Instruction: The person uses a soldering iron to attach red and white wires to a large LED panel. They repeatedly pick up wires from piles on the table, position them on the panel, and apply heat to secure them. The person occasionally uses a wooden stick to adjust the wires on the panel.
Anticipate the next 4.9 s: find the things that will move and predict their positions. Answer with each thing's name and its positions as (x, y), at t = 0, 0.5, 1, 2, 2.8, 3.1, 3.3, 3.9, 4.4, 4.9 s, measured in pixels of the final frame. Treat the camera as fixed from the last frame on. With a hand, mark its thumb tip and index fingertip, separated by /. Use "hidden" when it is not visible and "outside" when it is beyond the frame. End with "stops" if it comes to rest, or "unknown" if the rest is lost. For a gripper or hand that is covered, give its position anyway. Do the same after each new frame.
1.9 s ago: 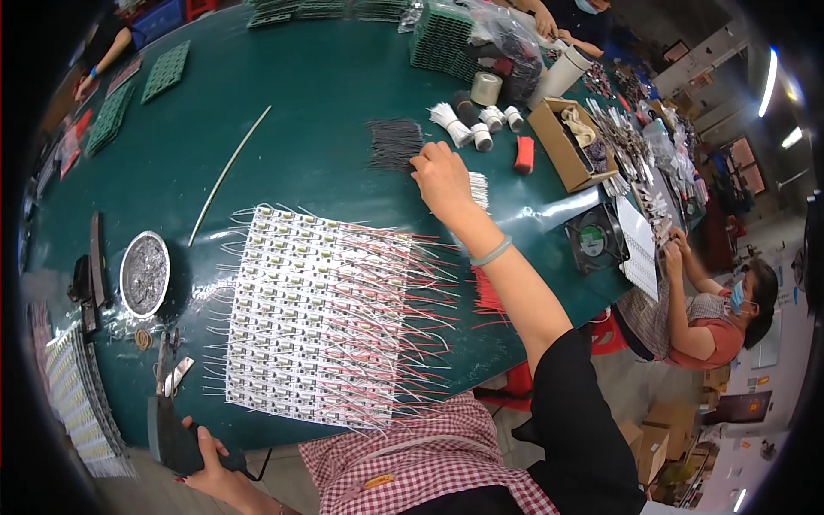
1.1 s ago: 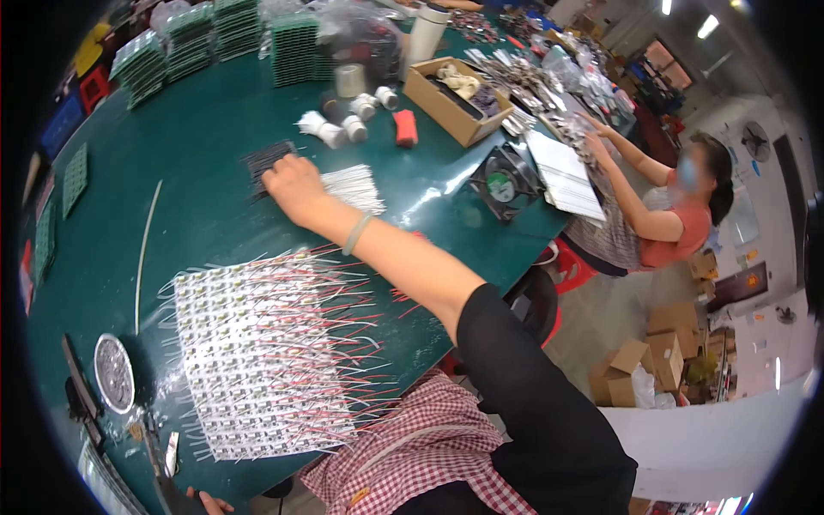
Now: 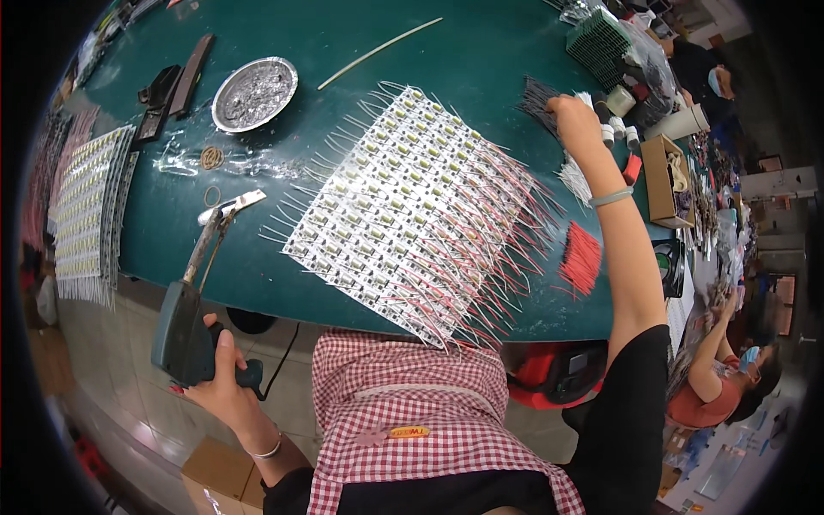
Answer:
dark green soldering gun: (183, 332) (200, 334) (270, 366) (323, 378) (316, 383) (315, 382) (303, 386) (311, 393) (318, 391) (305, 396)
short black wire: hidden (549, 119) (395, 285) (397, 291) (395, 291) (405, 295) (444, 321) (384, 306) stops
left hand: (222, 331)/(202, 316) (244, 338)/(216, 316) (314, 388)/(286, 349) (341, 390)/(335, 381) (334, 392)/(325, 379) (335, 391)/(324, 376) (327, 394)/(316, 379) (329, 400)/(321, 387) (334, 396)/(327, 387) (327, 402)/(318, 391)
right hand: (555, 116)/(550, 115) (554, 122)/(551, 116) (419, 299)/(410, 288) (415, 309)/(407, 298) (414, 308)/(406, 297) (423, 312)/(419, 302) (462, 336)/(456, 324) (403, 320)/(395, 311) stops

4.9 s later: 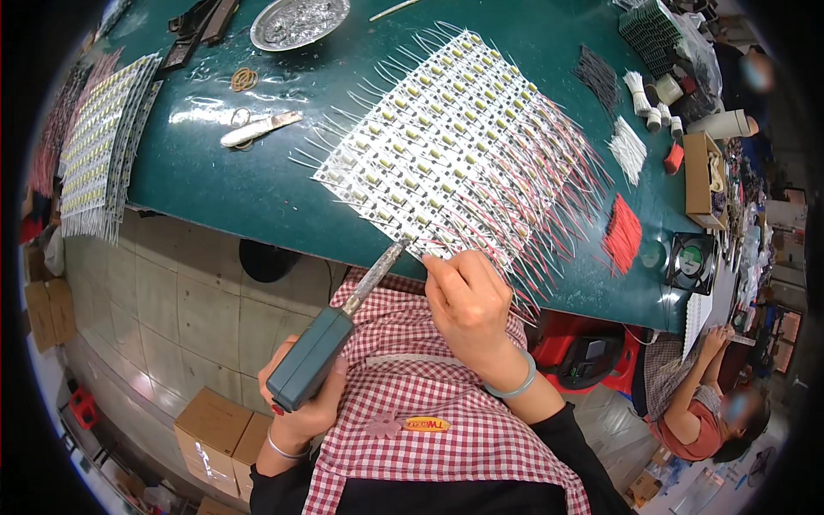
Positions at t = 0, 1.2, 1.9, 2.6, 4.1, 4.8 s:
dark green soldering gun: (313, 354) (152, 104) (166, 90) stops
thin wooden stick: (395, 8) (395, 8) (395, 8) (427, 7) (344, 275) (354, 249)
short black wire: (418, 255) (643, 178) hidden hidden hidden hidden
left hand: (337, 365)/(328, 351) (164, 93)/(173, 97) (219, 70)/(214, 64) (408, 16)/(403, 2) (296, 357)/(308, 365) (312, 325)/(319, 328)
right hand: (432, 272)/(431, 259) (636, 179)/(637, 173) (586, 93)/(587, 74) (500, 181)/(518, 115) unknown

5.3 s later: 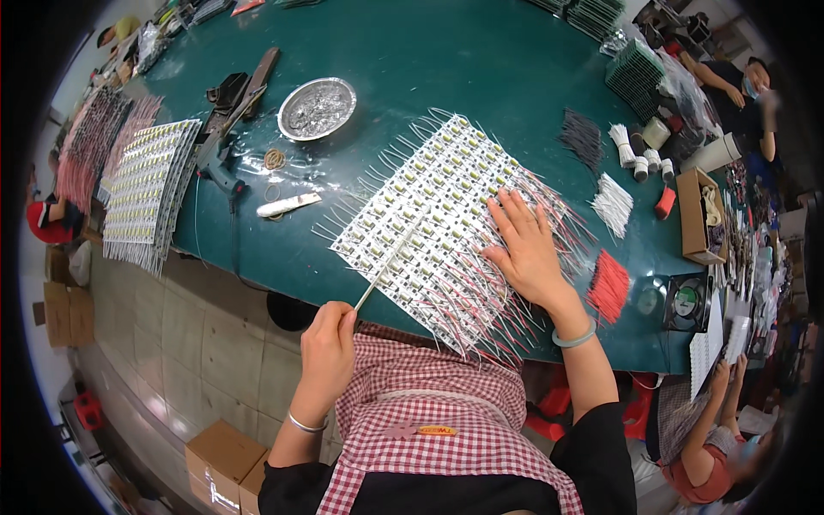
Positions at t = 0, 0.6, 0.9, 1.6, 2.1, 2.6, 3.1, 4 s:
thin wooden stick: (390, 260) (416, 233) (414, 233) (424, 232) (420, 236) (425, 239) (433, 245) (441, 251)
left hand: (349, 311)/(349, 312) (369, 282)/(371, 277) (366, 287)/(368, 279) (370, 293)/(378, 275) (370, 300)/(378, 281) (374, 298)/(378, 288) (380, 309)/(390, 294) (390, 315)/(410, 282)

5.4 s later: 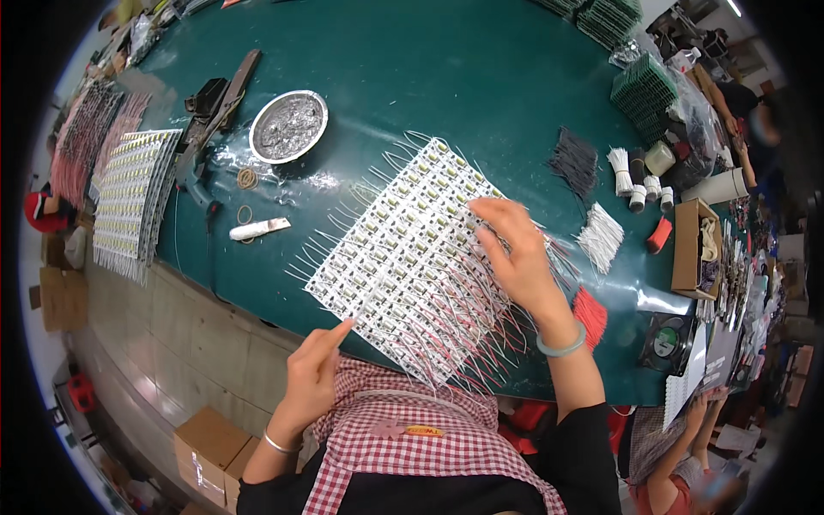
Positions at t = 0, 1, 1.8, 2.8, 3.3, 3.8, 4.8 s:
thin wooden stick: (395, 270) (404, 235) (397, 249) (399, 228) (390, 235) (389, 247) (445, 204)
left hand: (334, 351)/(350, 321) (346, 307)/(368, 277) (339, 325)/(352, 294) (350, 312)/(357, 276) (336, 320)/(343, 287) (334, 330)/(341, 299) (384, 279)/(404, 243)
right hand: (477, 239)/(470, 211) (482, 227)/(484, 195) (448, 203)/(451, 200) (452, 206)/(458, 202) (453, 205)/(456, 202) (453, 206)/(455, 204) (504, 192)/(504, 181)

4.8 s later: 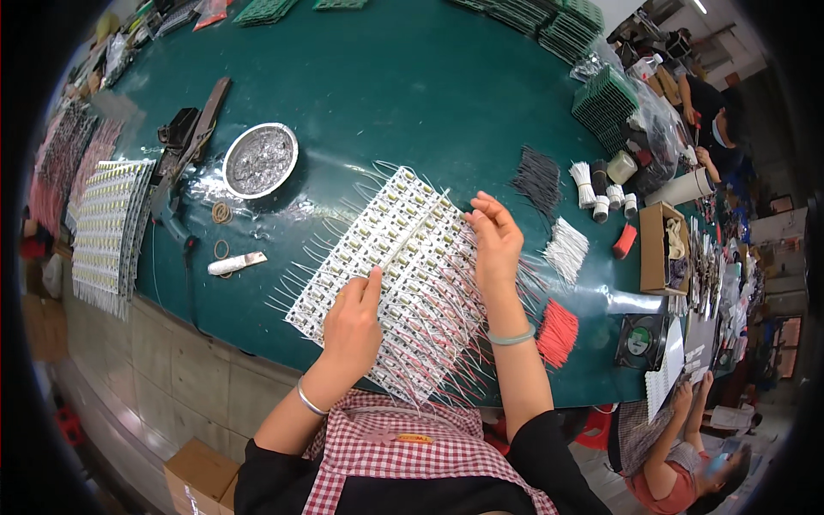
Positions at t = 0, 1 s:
thin wooden stick: (415, 229) (440, 231)
left hand: (362, 305)/(378, 270) (400, 303)/(416, 262)

